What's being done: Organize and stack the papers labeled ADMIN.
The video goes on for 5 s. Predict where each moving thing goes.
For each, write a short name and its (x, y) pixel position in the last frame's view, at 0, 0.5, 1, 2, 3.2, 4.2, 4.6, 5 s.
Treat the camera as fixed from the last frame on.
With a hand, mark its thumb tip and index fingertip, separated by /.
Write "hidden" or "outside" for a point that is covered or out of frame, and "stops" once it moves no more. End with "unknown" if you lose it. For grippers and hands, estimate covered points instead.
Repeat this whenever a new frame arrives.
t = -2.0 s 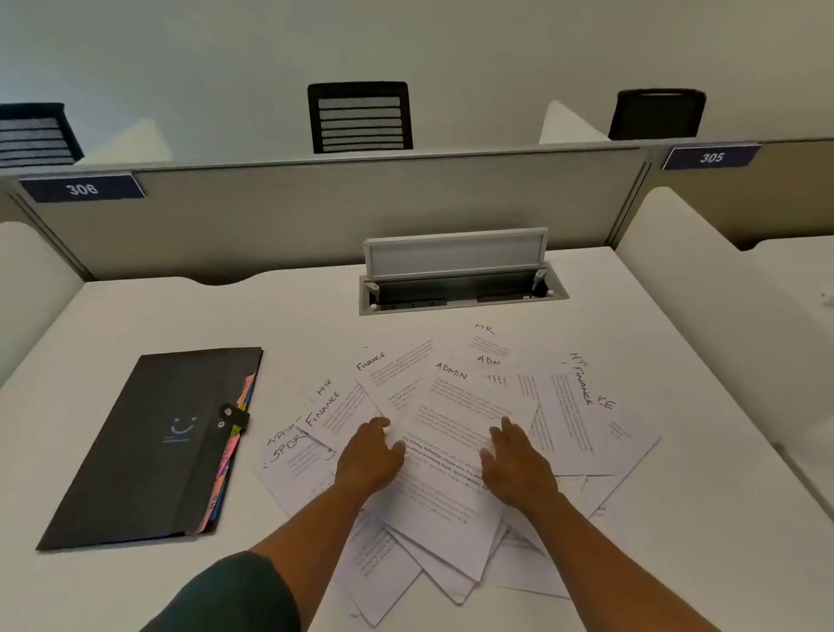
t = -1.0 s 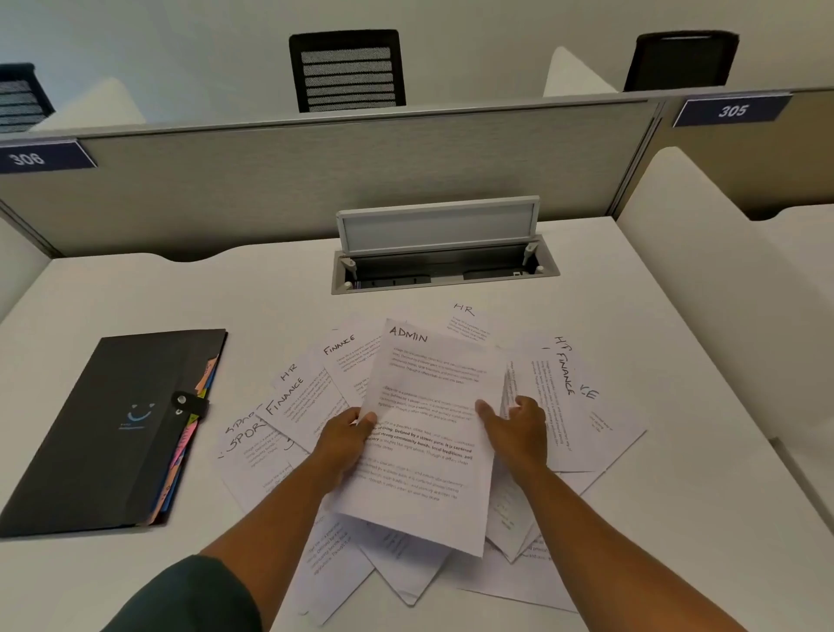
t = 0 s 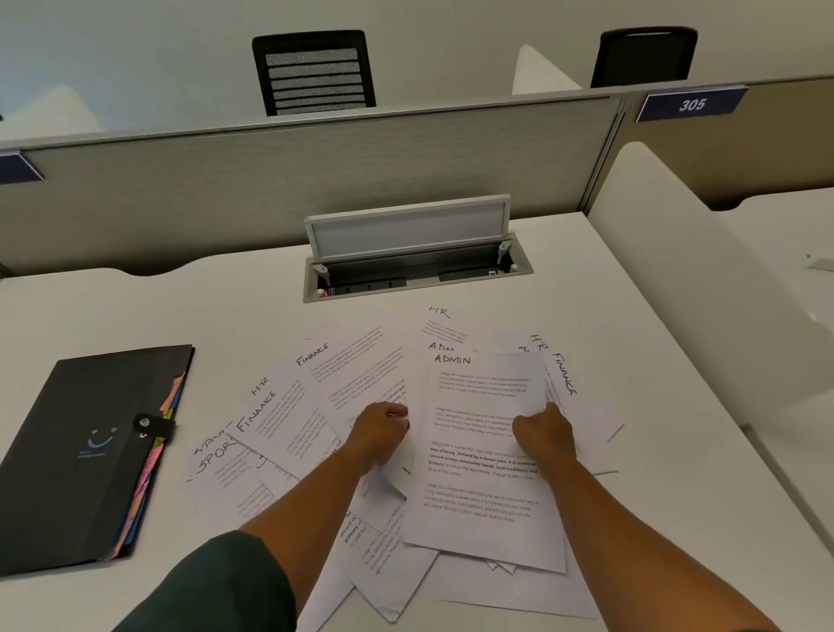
white papers labeled ADMIN: (485, 453) (504, 463) (504, 464) (502, 466) (491, 449) (445, 303) (428, 279) (422, 317)
white sheet labeled ADMIN: (440, 349) (440, 349) (440, 349) (440, 349) (459, 339) hidden hidden hidden
text sheet labeled FINANCE: (568, 397) (590, 411) (425, 418) (505, 470) stops
left hand: (402, 421)/(414, 415) (440, 419)/(435, 434) (389, 421)/(383, 414) (420, 374)/(414, 370) (440, 328)/(435, 327) (395, 195)/(408, 226) (356, 167)/(370, 189) (390, 308)/(391, 298)
right hand: (520, 425)/(538, 408) (543, 429)/(567, 418) (543, 429)/(561, 424) (537, 427)/(551, 417) (531, 409)/(548, 396) (489, 301)/(507, 288) (478, 280)/(489, 271) (465, 307)/(483, 307)

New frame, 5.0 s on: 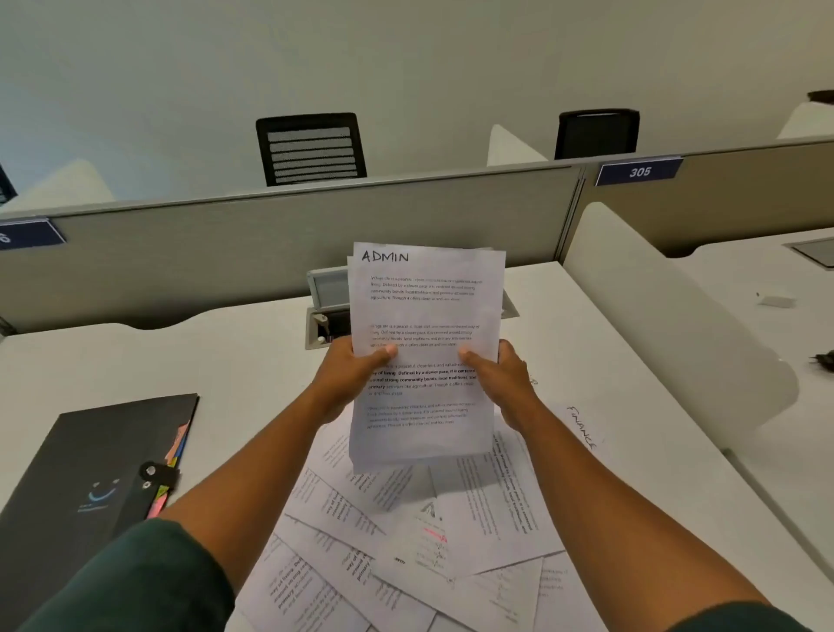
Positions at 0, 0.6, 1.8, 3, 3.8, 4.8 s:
white papers labeled ADMIN: (425, 354) (415, 457) (414, 468) (399, 459) (379, 435) (407, 404)
white sheet labeled ADMIN: (518, 371) (518, 371) (508, 387) (515, 381) (495, 349) (407, 413)
left hand: (396, 347)/(396, 339) (384, 432)/(388, 431) (389, 441)/(394, 440) (372, 435)/(375, 432) (346, 415)/(352, 412) (360, 374)/(367, 388)
right hand: (462, 345)/(478, 345) (524, 416)/(528, 414) (492, 434)/(540, 402) (525, 391)/(545, 382) (518, 282)/(515, 279) (450, 293)/(458, 293)

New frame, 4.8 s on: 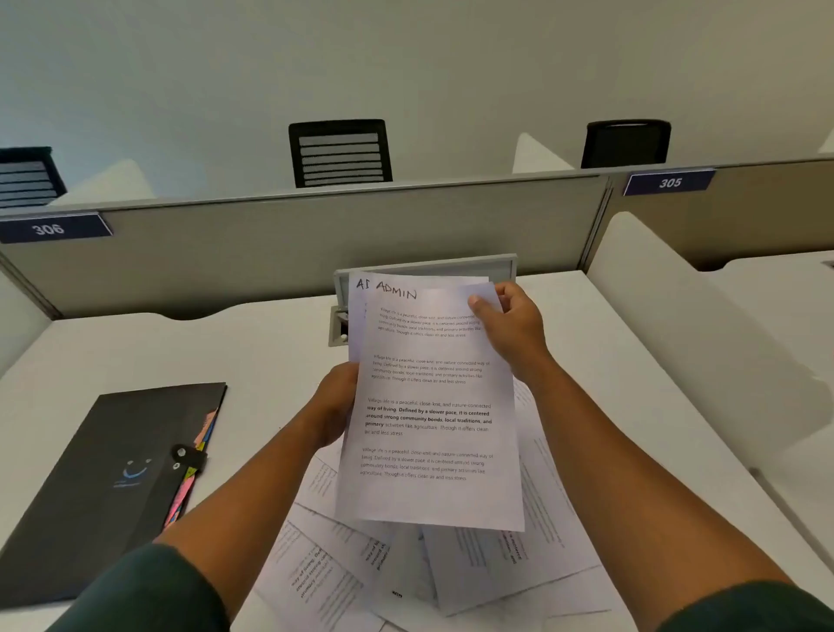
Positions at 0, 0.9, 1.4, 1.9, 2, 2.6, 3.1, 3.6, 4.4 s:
white papers labeled ADMIN: (427, 401) (428, 487) (410, 486) (376, 490) (366, 493) (354, 497) (339, 476) stops
white sheet labeled ADMIN: (433, 404) (433, 494) hidden hidden hidden hidden hidden hidden hidden
text sheet labeled FINANCE: (508, 547) (508, 547) (508, 547) (508, 547) (508, 547) (486, 506) (417, 451) (276, 433) (276, 433)
FINANCE sheet with diagrams: outside outside outside outside outside outside outside (469, 547) (436, 551)
left hand: (383, 370)/(388, 383) (397, 457)/(390, 452) (364, 458)/(367, 470) (342, 489)/(333, 473) (331, 489)/(324, 476) (324, 490)/(316, 474) (316, 471)/(308, 458) (314, 476)/(307, 463) (311, 475)/(305, 462)
right hand: (474, 294)/(482, 295) (470, 388)/(493, 368) (449, 442)/(453, 426) (451, 458)/(477, 450) (479, 478)/(521, 480) (524, 499)/(585, 543) (470, 461)/(486, 448) (467, 463)/(512, 463) (425, 463)/(434, 452)

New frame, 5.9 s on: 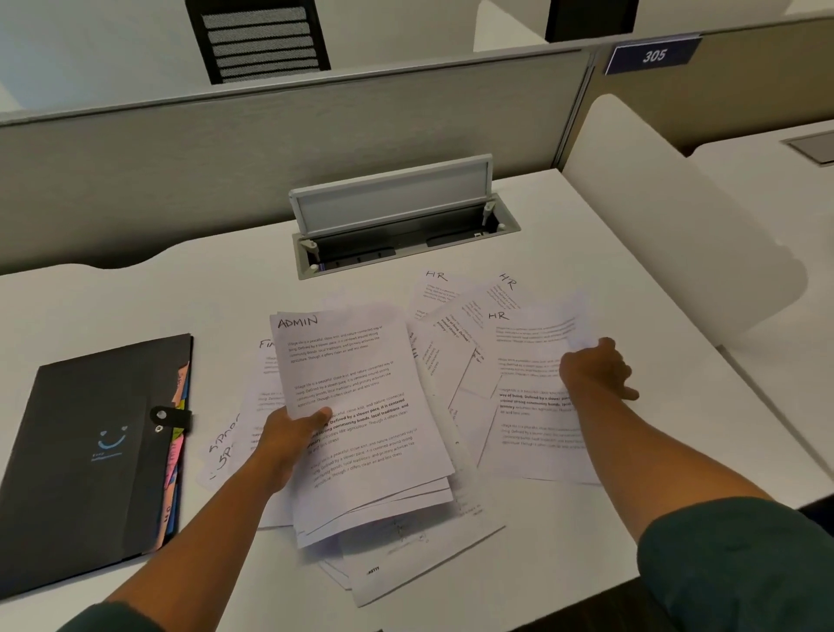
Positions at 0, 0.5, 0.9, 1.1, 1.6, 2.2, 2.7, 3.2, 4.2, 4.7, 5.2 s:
white papers labeled ADMIN: (360, 414) (355, 417) (304, 421) (279, 431) (239, 453) (273, 440) (247, 431) (272, 437) (381, 381) (419, 398) (442, 382)
white sheet labeled HR: (541, 391) (545, 396) (561, 377) stops
text sheet labeled FINANCE: (443, 365) (443, 365) (443, 365) (399, 344) (383, 344) (441, 365) (439, 371) (354, 364) stops
left hand: (331, 411)/(321, 400) (326, 415)/(314, 403) (270, 423)/(261, 415) (244, 434)/(235, 422) (200, 462)/(195, 458) (233, 450)/(228, 439) (215, 442)/(210, 433) (228, 444)/(226, 434) (310, 382)/(312, 385) (363, 380)/(372, 380) (302, 410)/(257, 403)
right hand: (576, 362)/(598, 353) (529, 364)/(546, 353) (430, 358)/(458, 333) (428, 356)/(450, 329) (411, 359)/(434, 333) (505, 361)/(524, 357) (475, 360)/(488, 345) (302, 374)/(321, 389) (413, 368)/(431, 356) (441, 392)/(439, 379) (466, 370)/(471, 358)

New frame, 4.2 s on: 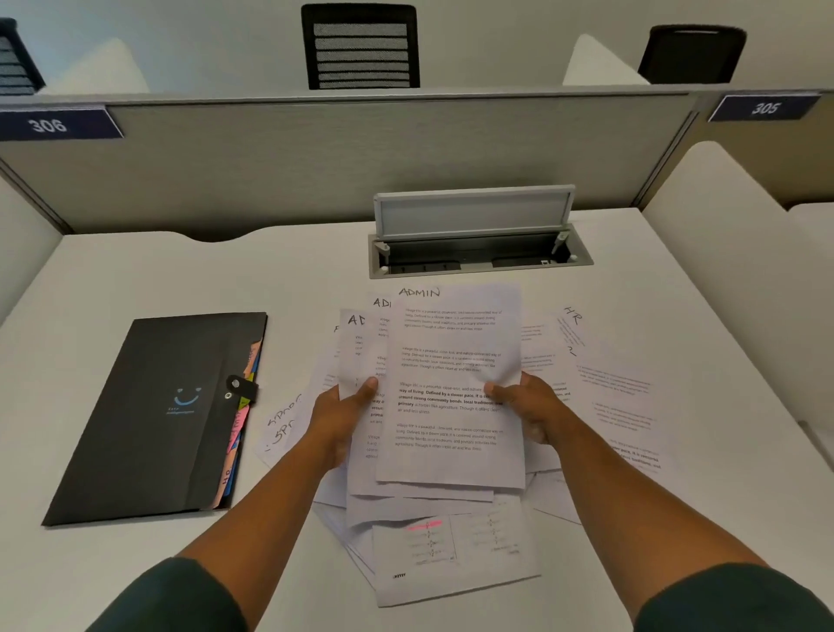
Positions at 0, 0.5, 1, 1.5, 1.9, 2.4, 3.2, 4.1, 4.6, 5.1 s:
white papers labeled ADMIN: (443, 391) (479, 415) (500, 403) (503, 406) (505, 411) (518, 424) (524, 401) (523, 423) (517, 427) (501, 424)
text sheet labeled FINANCE: (331, 391) (331, 391) (331, 391) (385, 422) (414, 463) (449, 461) (345, 421) (421, 432) (418, 430) (368, 418)
FINANCE sheet with diagrams: (453, 534) (453, 534) (453, 534) (453, 534) (453, 534) (453, 534) (453, 534) (453, 534) (469, 586) (404, 532)
left hand: (378, 379)/(377, 383) (428, 386)/(436, 389) (361, 405)/(319, 390) (354, 424)/(311, 403) (385, 424)/(369, 443) (413, 429)/(416, 447) (274, 414)/(278, 413) (416, 466)/(365, 440) (401, 454)/(398, 441) (355, 428)/(359, 425)
right hand: (476, 384)/(491, 376) (502, 414)/(499, 400) (528, 396)/(532, 385) (533, 401)/(540, 389) (537, 406)/(545, 394) (550, 417)/(558, 402) (564, 405)/(566, 388) (568, 429)/(567, 412) (563, 434)/(563, 416) (541, 429)/(541, 412)

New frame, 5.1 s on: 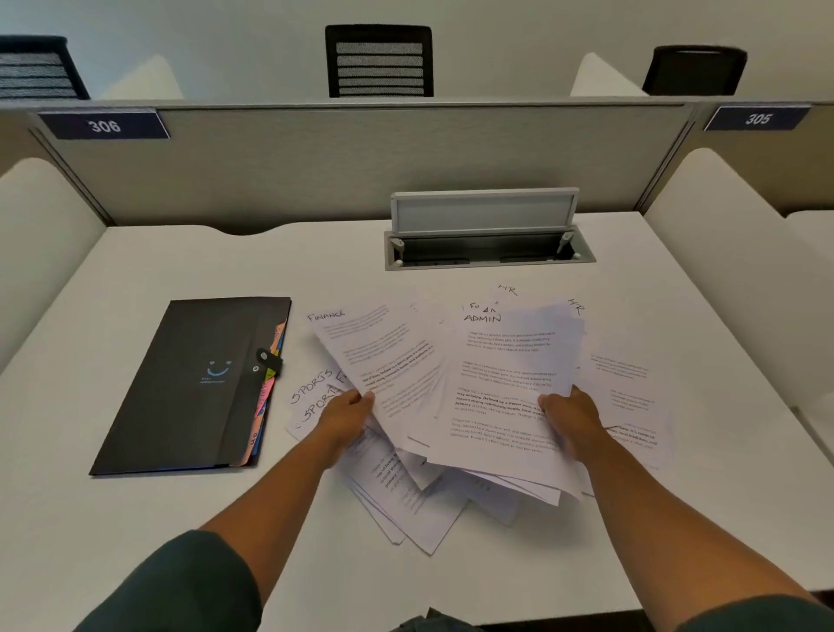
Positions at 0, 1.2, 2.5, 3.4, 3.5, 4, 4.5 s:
white papers labeled ADMIN: (506, 399) (495, 404) (490, 405) (482, 398) (473, 399) (460, 407) (426, 426)
text sheet labeled FINANCE: (388, 371) (408, 333) (408, 333) (369, 364) (362, 375) hidden hidden
FINANCE sheet with diagrams: (420, 463) (377, 358) (377, 358) (337, 409) (333, 424) (362, 483) hidden
text sheet labeled FINANCE: (367, 371) (367, 371) (367, 371) (327, 360) (326, 368) (365, 387) hidden
white sheet labeled SPORTS: (371, 463) (377, 438) (332, 474) stops
left hand: (372, 396)/(375, 396) (331, 370)/(341, 367) (383, 392)/(355, 390) (335, 410)/(330, 400) (326, 425)/(322, 412) (372, 428)/(363, 427) (388, 395)/(380, 390)
right hand: (543, 402)/(543, 388) (528, 398)/(528, 385) (522, 401)/(522, 388) (523, 399)/(523, 390) (515, 399)/(515, 389) (492, 407)/(494, 394) (453, 408)/(456, 394)

